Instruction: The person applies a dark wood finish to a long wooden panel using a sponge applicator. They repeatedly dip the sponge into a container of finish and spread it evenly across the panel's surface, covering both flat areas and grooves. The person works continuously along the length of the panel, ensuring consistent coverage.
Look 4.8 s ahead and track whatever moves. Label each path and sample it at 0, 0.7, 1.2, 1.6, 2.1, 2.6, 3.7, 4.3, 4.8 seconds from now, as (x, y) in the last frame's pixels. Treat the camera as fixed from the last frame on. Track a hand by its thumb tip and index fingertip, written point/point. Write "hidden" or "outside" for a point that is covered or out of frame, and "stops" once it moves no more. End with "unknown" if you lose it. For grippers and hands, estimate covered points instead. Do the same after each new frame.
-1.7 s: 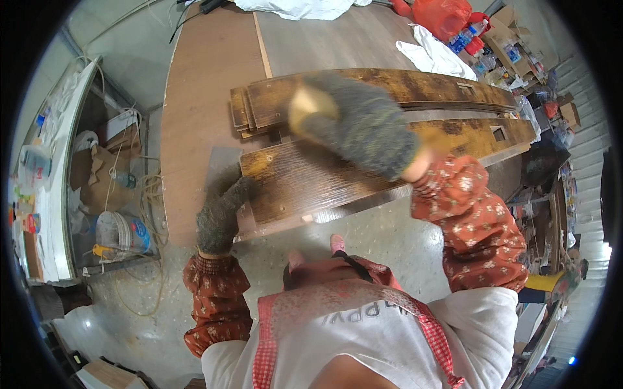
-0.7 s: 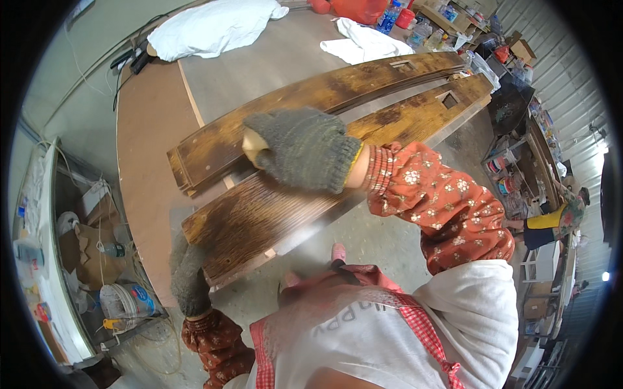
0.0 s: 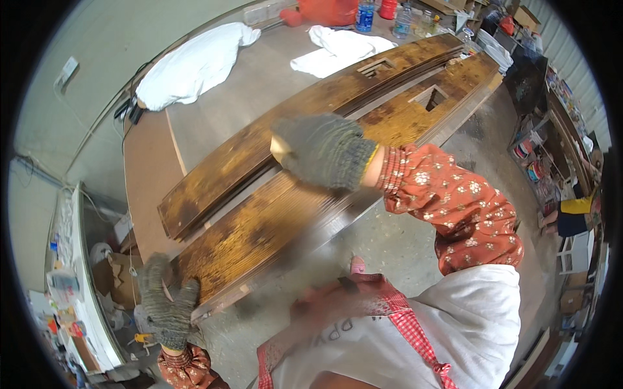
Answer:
yellow sponge block: (279, 148) (345, 102) (428, 65) (407, 71) (478, 71) (473, 63) (478, 45) (474, 43) (466, 46)
left hand: (190, 284)/(166, 259) (299, 213)/(300, 192) (301, 195)/(290, 158) (362, 140)/(345, 121) (401, 113)/(382, 102) (399, 108)/(380, 103) (388, 105)/(381, 83) (370, 116)/(365, 89) (339, 136)/(335, 101)
right hand: (290, 146)/(300, 147) (352, 107)/(348, 92) (427, 71)/(428, 53) (411, 69)/(411, 67) (482, 67)/(477, 59) (481, 60)/(471, 55) (475, 44)/(479, 34) (472, 46)/(476, 34) (469, 53)/(466, 41)

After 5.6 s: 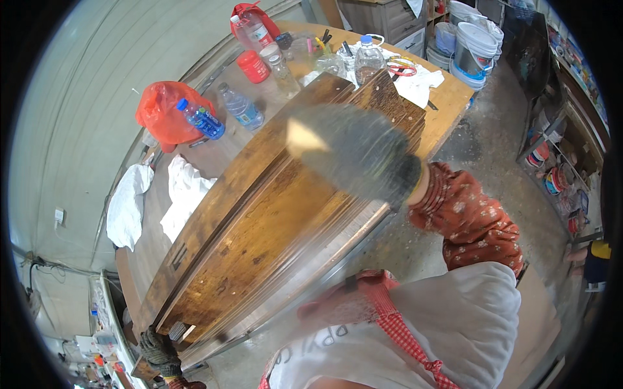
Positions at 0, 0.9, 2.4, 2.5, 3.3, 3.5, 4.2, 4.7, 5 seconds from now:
yellow sponge block: (305, 139) (413, 74) (323, 116) (326, 111) (389, 87) (421, 102) (396, 92) (379, 95) hidden
tan stained rag: (311, 152) (311, 152) (311, 152) (311, 152) (311, 152) (311, 152) (311, 152) (311, 152) (320, 126)
left hand: (162, 337)/(148, 326) (179, 319)/(169, 307) (289, 224)/(269, 201) (284, 224)/(266, 200) (273, 231)/(247, 208) (271, 233)/(249, 209) (271, 234)/(247, 210) (274, 185)/(265, 177) (293, 174)/(283, 175)
right hand: (309, 156)/(301, 112) (410, 69)/(417, 54) (330, 119)/(319, 120) (333, 112)/(326, 116) (400, 95)/(380, 76) (433, 112)/(409, 86) (406, 102)/(391, 74) (383, 97)/(371, 86) (378, 97)/(367, 85)

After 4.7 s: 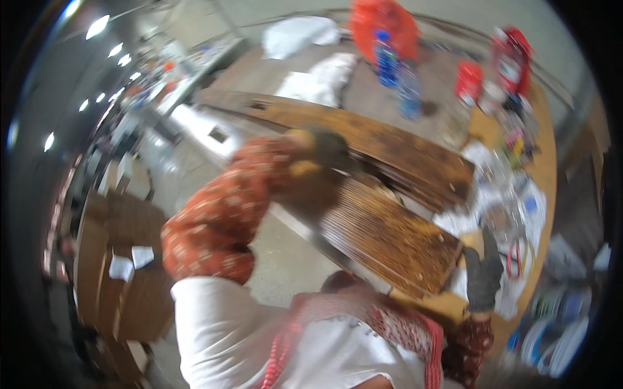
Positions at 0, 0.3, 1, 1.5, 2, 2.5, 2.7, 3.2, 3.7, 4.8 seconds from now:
tan stained rag: (364, 180) (379, 181) (474, 188) (495, 165) (418, 222) (292, 153) (279, 148) (377, 185) (483, 253) (334, 207)
left hand: (339, 163)/(349, 150) (360, 175)/(360, 166) (426, 164)/(439, 125) (399, 212)/(402, 178) (247, 155)/(245, 133) (257, 161)/(253, 134) (257, 159)/(253, 132) (253, 155)/(252, 131) (252, 155)/(253, 134) (296, 175)/(303, 146)
right hand: (469, 249)/(483, 232) (475, 243)/(486, 226) (510, 203)/(521, 169) (496, 202)/(528, 152) (403, 250)/(420, 208) (262, 152)/(280, 153) (255, 150)/(274, 151) (350, 189)/(363, 179) (465, 253)/(490, 242) (320, 219)/(309, 189)

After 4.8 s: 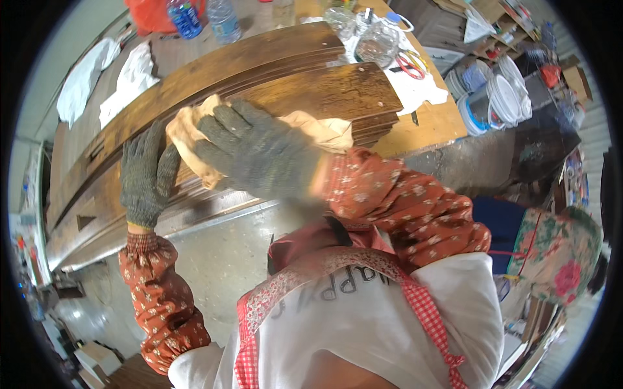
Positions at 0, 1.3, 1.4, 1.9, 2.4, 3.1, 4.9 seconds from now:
tan stained rag: (234, 138) (420, 116) (422, 118) (361, 68) (345, 67) (357, 22) (367, 153)
left hand: (174, 153)/(158, 124) (238, 177)/(227, 111) (238, 177)/(226, 111) (236, 186)/(219, 117) (231, 188)/(215, 123) (244, 183)/(225, 113) (354, 129)/(357, 119)
right hand: (236, 149)/(202, 124) (421, 106)/(418, 103) (424, 103)/(416, 103) (349, 58)/(353, 49) (341, 57)/(340, 48) (343, 22)/(337, 6) (308, 85)/(289, 84)

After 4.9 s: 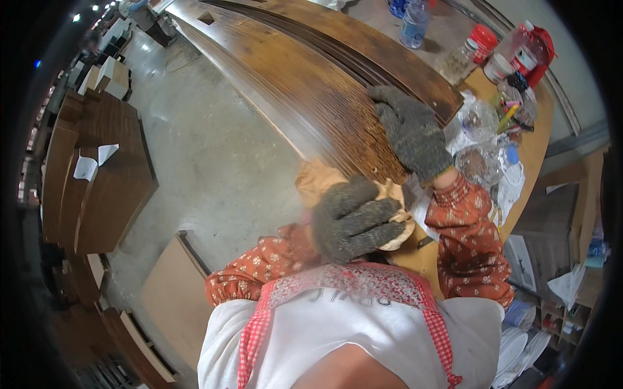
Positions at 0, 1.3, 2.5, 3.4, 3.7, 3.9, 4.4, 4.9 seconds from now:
tan stained rag: (355, 199) (220, 39) (210, 60) (217, 42) (194, 35) (190, 28) (197, 18) (193, 24)
left hand: (375, 178)/(382, 171) (226, 38)/(219, 26) (234, 64)/(240, 39) (221, 50)/(219, 33) (194, 34)/(192, 17) (205, 37)/(203, 16) (199, 31)/(198, 11) (201, 28)/(202, 11)
right hand: (381, 106)/(374, 92) (405, 135)/(409, 112) (276, 55)/(286, 30) (239, 34)/(242, 16) (237, 35)/(242, 16) (238, 32)/(243, 13) (224, 22)/(233, 5) (234, 19)/(244, 4)

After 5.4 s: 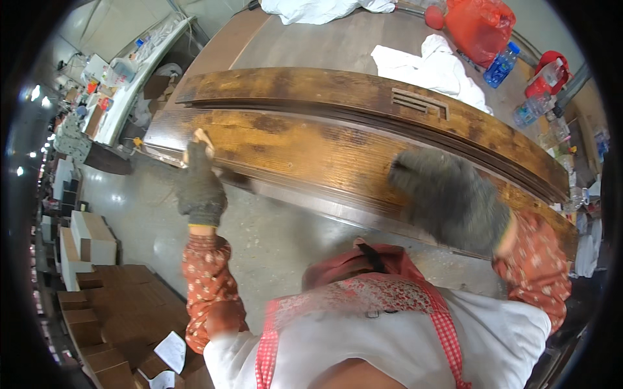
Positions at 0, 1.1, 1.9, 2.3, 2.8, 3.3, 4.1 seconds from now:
tan stained rag: (200, 148) (180, 155) (190, 176) (217, 161) (301, 203) (264, 172) (167, 155)
left hand: (207, 175)/(198, 141) (197, 167)/(187, 137) (226, 168)/(214, 142) (224, 177)/(206, 142) (336, 209)/(339, 180) (276, 197)/(262, 158) (177, 160)/(159, 136)
right hand: (411, 213)/(399, 178) (365, 177)/(362, 133) (280, 138)/(292, 110) (288, 134)/(292, 112) (403, 162)/(406, 138) (405, 168)/(395, 149) (404, 158)/(403, 136)

